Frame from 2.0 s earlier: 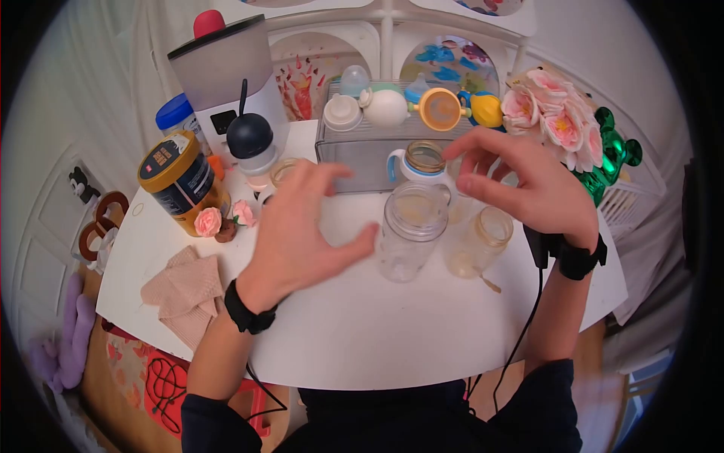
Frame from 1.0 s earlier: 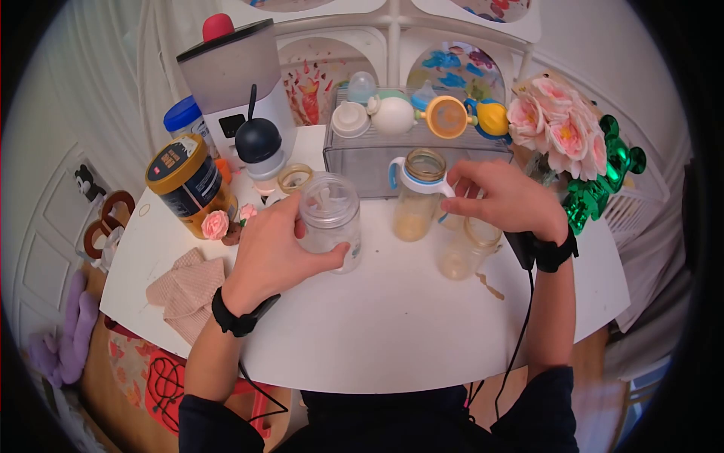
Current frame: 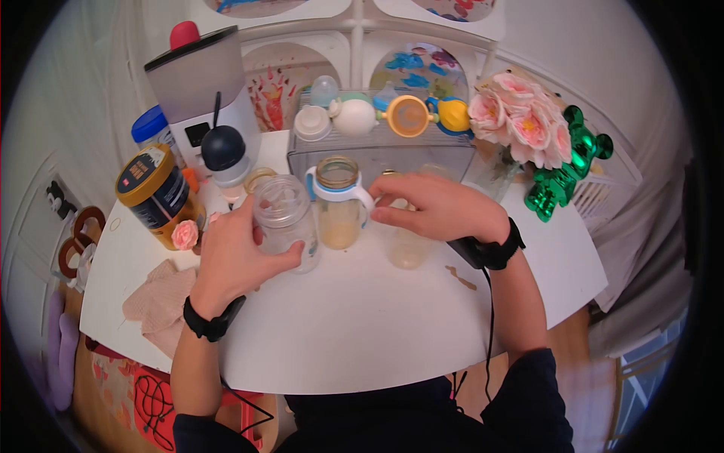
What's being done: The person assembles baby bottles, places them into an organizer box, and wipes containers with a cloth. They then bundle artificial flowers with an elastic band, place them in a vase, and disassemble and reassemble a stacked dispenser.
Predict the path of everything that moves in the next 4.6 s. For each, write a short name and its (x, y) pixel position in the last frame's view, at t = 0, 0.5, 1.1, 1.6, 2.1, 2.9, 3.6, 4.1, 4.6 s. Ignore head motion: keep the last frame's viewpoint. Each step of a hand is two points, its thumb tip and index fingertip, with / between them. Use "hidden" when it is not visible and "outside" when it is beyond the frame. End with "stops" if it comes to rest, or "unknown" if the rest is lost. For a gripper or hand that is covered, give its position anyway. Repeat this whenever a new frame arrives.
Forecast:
clear wide-neck baby bottle: (286, 221) (295, 224) (322, 245) (327, 247) (328, 247) (320, 243) (258, 228) (264, 227) (319, 245)
baby bottle with blue and white handles: (338, 203) (333, 189) stops
blue collar with clear nipple: (382, 99) (382, 99) (382, 99) (382, 99) (380, 86) (377, 67) (448, 97) (437, 129) (350, 206)
left hand: (300, 251)/(264, 222) (303, 254)/(271, 216) (332, 282)/(298, 242) (339, 286)/(302, 245) (343, 288)/(304, 244) (332, 284)/(294, 242) (267, 253)/(237, 216) (270, 253)/(242, 213) (338, 291)/(322, 216)
right hand: (379, 213)/(375, 202) (442, 170)/(438, 158) (434, 144)/(436, 131) (365, 81)/(374, 69) (384, 102)/(385, 84) (380, 83)/(386, 62) (441, 117)/(447, 78) (436, 151)/(427, 119) (372, 241)/(334, 181)

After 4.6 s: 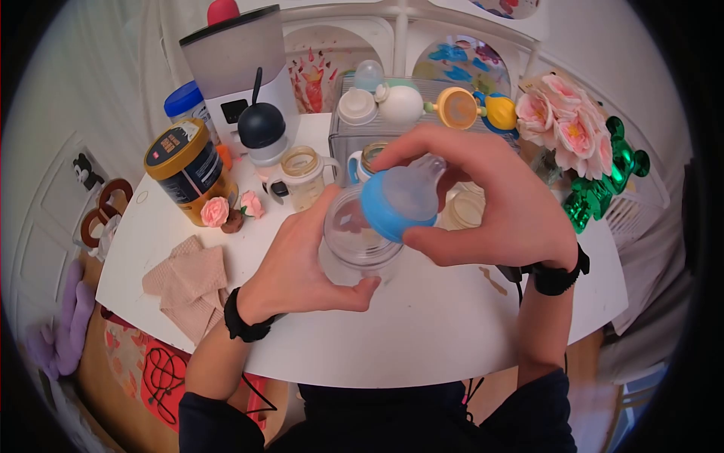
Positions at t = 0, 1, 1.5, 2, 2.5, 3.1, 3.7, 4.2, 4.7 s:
clear wide-neck baby bottle: (360, 234) (368, 225) (364, 222) (369, 223) (370, 217) (315, 207) (300, 202) stops
baby bottle with blue and white handles: (369, 163) (369, 163) (369, 163) (369, 163) (369, 163) (369, 163) (369, 163) (369, 163) (391, 201)
blue collar with clear nipple: (404, 197) (406, 204) (406, 200) (407, 207) (428, 178) (456, 132) (454, 127) (453, 128) (429, 145)
left hand: (374, 284)/(364, 204) (363, 257)/(355, 185) (365, 253)/(357, 180) (362, 255)/(358, 183) (364, 252)/(351, 181) (333, 225)/(298, 171) (361, 249)/(353, 191) (387, 237)/(355, 175) (394, 230)/(366, 197)
right hand: (419, 236)/(386, 168) (390, 204)/(416, 183) (404, 233)/(406, 180) (386, 195)/(432, 206) (407, 197)/(430, 163) (428, 153)/(455, 119) (432, 148)/(455, 116) (435, 152)/(455, 117) (417, 174)/(436, 131)

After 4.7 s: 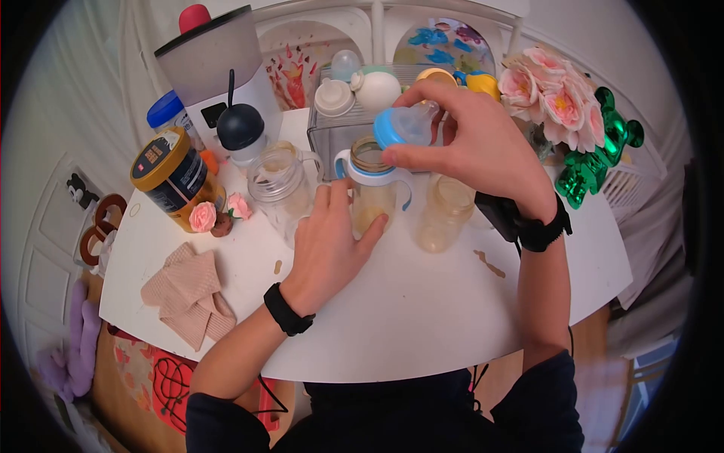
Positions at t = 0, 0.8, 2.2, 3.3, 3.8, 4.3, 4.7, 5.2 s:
baby bottle with blue and white handles: (372, 190) (368, 239) (378, 235) (384, 236) stops
blue collar with clear nipple: (402, 128) (390, 190) stops
left hand: (380, 219)/(349, 188) (390, 264)/(357, 217) (389, 261)/(364, 214) (393, 264)/(365, 209) (392, 263)/(365, 211) stops
right hand: (393, 159)/(412, 113) (400, 226)/(373, 172) stops

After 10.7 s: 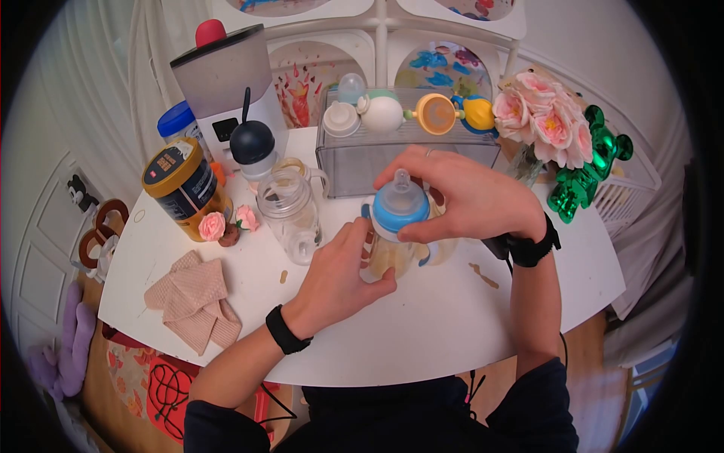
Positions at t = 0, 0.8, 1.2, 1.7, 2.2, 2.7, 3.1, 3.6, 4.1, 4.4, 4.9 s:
baby bottle with blue and white handles: (391, 247) (393, 248) (393, 247) (395, 247) (397, 245) (394, 245) (396, 246) (387, 246) (381, 244) stops
left hand: (393, 276)/(371, 240) (393, 276)/(373, 239) (394, 276)/(373, 239) (394, 275)/(373, 238) (398, 276)/(368, 240) (405, 268)/(363, 195) (407, 268)/(364, 202) (408, 269)/(367, 217) (406, 262)/(366, 218) (399, 255)/(359, 214) (398, 256)/(360, 215)
right hand: (405, 236)/(382, 184) (402, 236)/(378, 173) (402, 236)/(382, 181) (408, 236)/(386, 186) (421, 234)/(391, 191) (423, 234)/(390, 187) (423, 237)/(392, 188) (399, 238)/(389, 189) (377, 221)/(410, 183) (374, 207)/(410, 174) (378, 220)/(398, 186)

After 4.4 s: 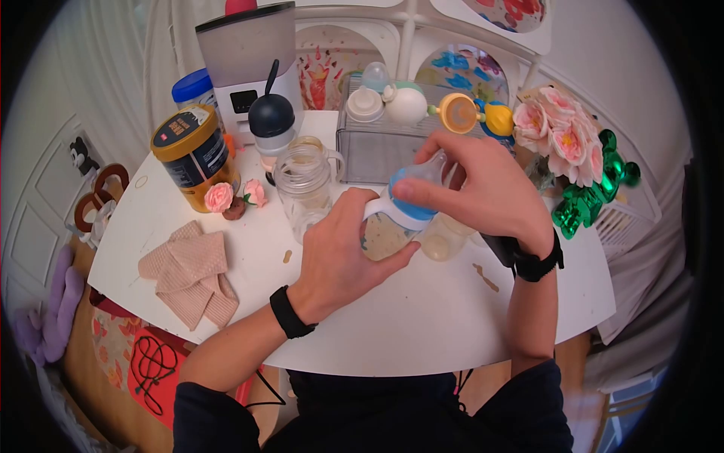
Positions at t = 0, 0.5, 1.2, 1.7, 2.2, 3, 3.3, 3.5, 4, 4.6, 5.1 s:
baby bottle with blue and white handles: (391, 229) (392, 230) (388, 226) (388, 227) (390, 233) (389, 232) (386, 229) (385, 230) (389, 235) (390, 250) (380, 227)
blue collar with clear nipple: (420, 186) (422, 189) (416, 188) (419, 188) (424, 193) (419, 199) (415, 190) (414, 189) (415, 187) (417, 193) (406, 177)
left hand: (412, 246)/(378, 199) (411, 247)/(380, 200) (405, 242)/(377, 199) (409, 244)/(378, 199) (411, 247)/(381, 199) (409, 254)/(385, 201) (408, 251)/(381, 199) (406, 245)/(376, 195) (413, 254)/(380, 199) (412, 268)/(384, 208) (406, 241)/(368, 194)
right hand: (400, 193)/(433, 166) (402, 207)/(422, 177) (405, 193)/(429, 172) (409, 204)/(425, 162) (389, 194)/(429, 171) (430, 230)/(410, 179) (406, 218)/(420, 174) (397, 210)/(427, 170) (393, 230)/(416, 177) (381, 224)/(414, 195) (372, 194)/(412, 173)

